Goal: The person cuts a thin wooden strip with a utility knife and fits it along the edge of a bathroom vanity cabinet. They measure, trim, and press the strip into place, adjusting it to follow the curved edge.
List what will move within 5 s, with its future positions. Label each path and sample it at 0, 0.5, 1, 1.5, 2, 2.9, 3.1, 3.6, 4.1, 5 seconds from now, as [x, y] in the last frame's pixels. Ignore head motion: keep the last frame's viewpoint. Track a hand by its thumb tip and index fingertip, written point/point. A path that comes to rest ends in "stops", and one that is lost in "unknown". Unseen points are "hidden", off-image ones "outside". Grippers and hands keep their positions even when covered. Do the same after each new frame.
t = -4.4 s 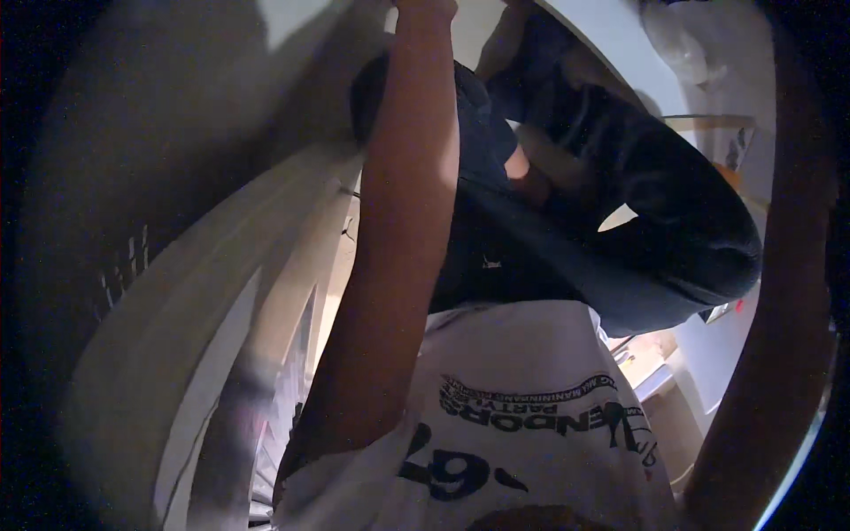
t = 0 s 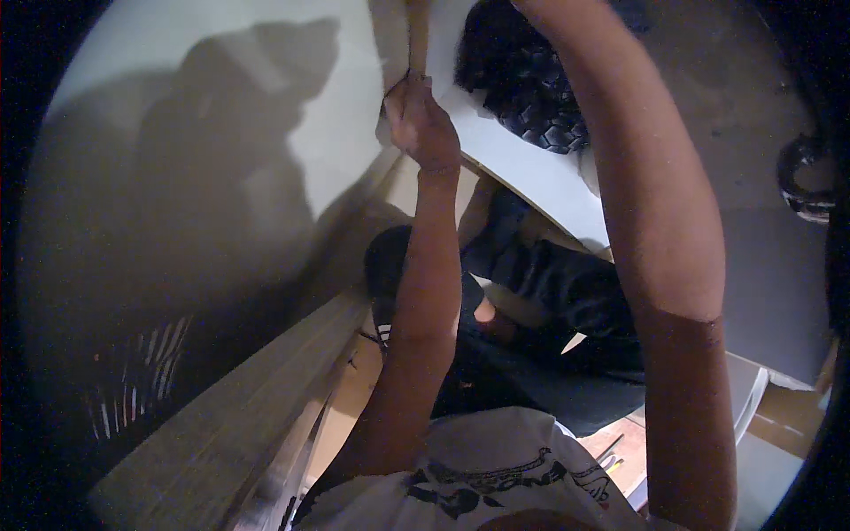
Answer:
thin wooden edging strip: [417, 37] [419, 41] [422, 35] [422, 0] outside outside outside outside outside outside
left hand: [425, 84]/[417, 73] [426, 88]/[421, 77] [427, 87]/[421, 78] [445, 57]/[423, 35] [432, 35]/[420, 15] outside outside outside unknown

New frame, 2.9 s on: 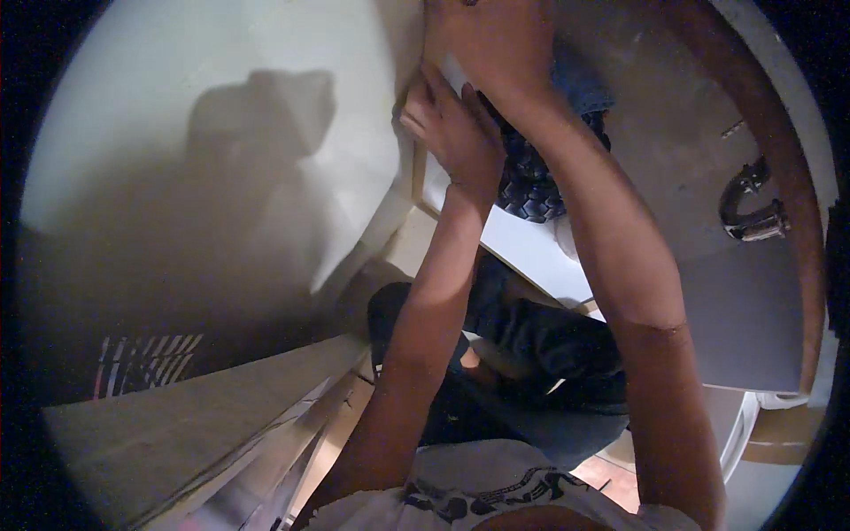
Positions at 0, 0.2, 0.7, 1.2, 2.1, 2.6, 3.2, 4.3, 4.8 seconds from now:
thin wooden edging strip: [429, 73] [434, 60] [415, 33] [440, 26] [442, 35] [412, 53] [410, 81] stops
left hand: [470, 92]/[426, 64] [473, 88]/[434, 59] [462, 50]/[436, 26] [453, 8]/outside [476, 26]/outside [473, 2]/outside outside [391, 214]/[399, 196] [376, 176]/[385, 162]
right hand: outside outside [543, 268]/[547, 261] [510, 41]/[510, 35] outside [546, 293]/[543, 289] [531, 321]/[536, 309] [599, 463]/[598, 453] outside

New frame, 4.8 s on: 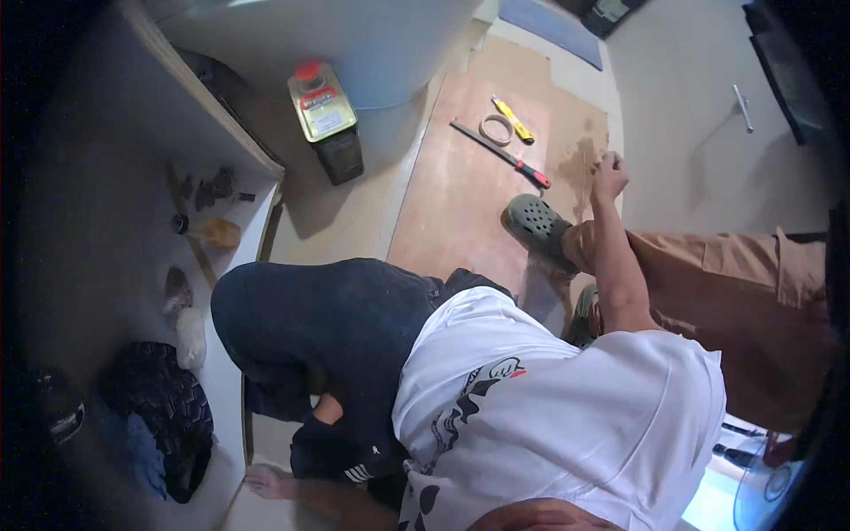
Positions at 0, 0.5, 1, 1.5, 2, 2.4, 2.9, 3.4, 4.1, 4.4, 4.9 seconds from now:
left hand: [253, 469]/[240, 468] [258, 478]/[249, 469] [255, 466]/[250, 453] [253, 464]/[245, 450] [248, 465]/[243, 449] [254, 471]/[249, 456] [251, 468]/[246, 456] [254, 470]/[246, 462] [240, 452]/[233, 448] [249, 470]/[241, 467] [254, 466]/[251, 449]
right hand: [608, 154]/[608, 152] [665, 73]/[653, 47] outside unknown

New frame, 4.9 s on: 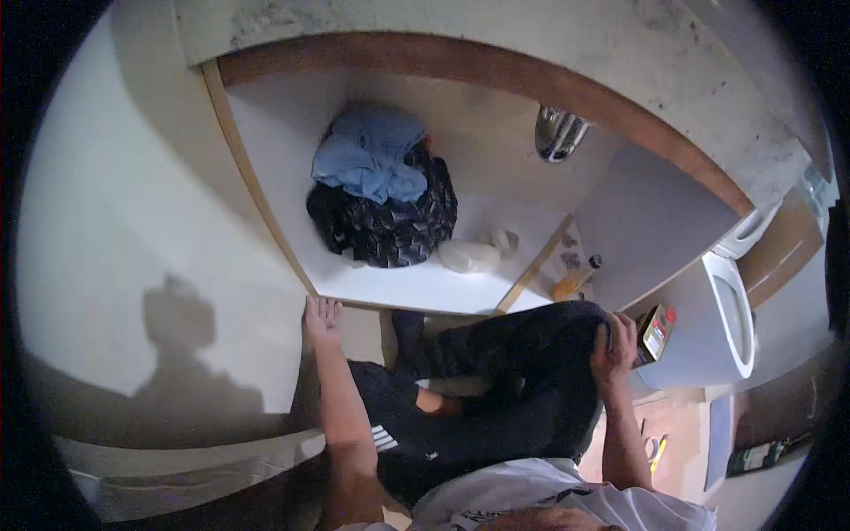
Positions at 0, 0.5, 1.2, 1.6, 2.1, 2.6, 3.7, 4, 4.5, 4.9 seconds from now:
left hand: [305, 300]/[315, 298] [303, 294]/[317, 288] [304, 298]/[315, 292] [304, 298]/[316, 293] [302, 301]/[309, 291] [285, 282]/[289, 274] [289, 289]/[299, 284] [282, 295]/[298, 286] [297, 301]/[301, 301] [298, 299]/[304, 298]
right hand: [602, 329]/[610, 312] [588, 308]/[595, 297] [593, 307]/[597, 298] [595, 307]/[598, 298] [584, 307]/[592, 295] [579, 312]/[591, 298] [585, 318]/[597, 307] [590, 317]/[599, 307] [594, 311]/[598, 301] [596, 309]/[600, 299]

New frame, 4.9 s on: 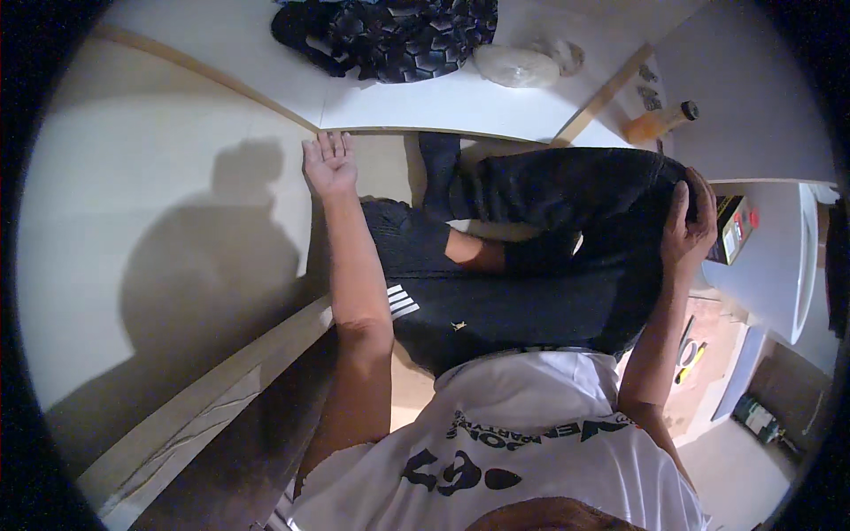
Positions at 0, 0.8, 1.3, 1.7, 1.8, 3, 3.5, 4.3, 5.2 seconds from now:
left hand: [304, 144]/[315, 140] [304, 145]/[315, 140] [305, 146]/[316, 138] [305, 146]/[318, 139] [305, 144]/[318, 136] [294, 132]/[307, 123] [293, 128]/[306, 119] [374, 199]/[374, 188] [437, 422]/[426, 431]
right hand: [686, 184]/[691, 170] [686, 183]/[691, 171] [686, 182]/[692, 172] [687, 184]/[693, 174] [686, 186]/[692, 174] [619, 461]/[615, 459] [627, 454]/[625, 452] [683, 317]/[689, 310] [455, 148]/[462, 141]

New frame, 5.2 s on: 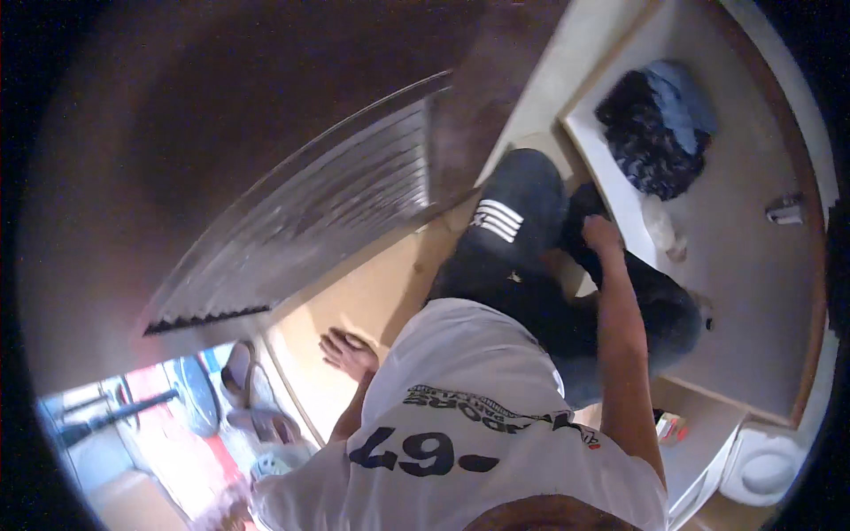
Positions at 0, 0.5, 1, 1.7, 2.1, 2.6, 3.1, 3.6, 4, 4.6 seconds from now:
left hand: [350, 335]/[330, 331] [357, 337]/[337, 330] [363, 332]/[345, 323] [360, 330]/[341, 321] [358, 327]/[337, 314] [351, 333]/[332, 323] [339, 333]/[331, 324] [519, 217]/[516, 210] [246, 386]/[242, 386] outside
right hand: [585, 221]/[588, 224] [583, 217]/[593, 209] [584, 232]/[591, 208] [573, 190]/[572, 182] [572, 204]/[570, 195] [560, 209]/[568, 203] [550, 216]/[564, 217] [551, 217]/[564, 232] [571, 195]/[573, 189] [567, 187]/[569, 182]

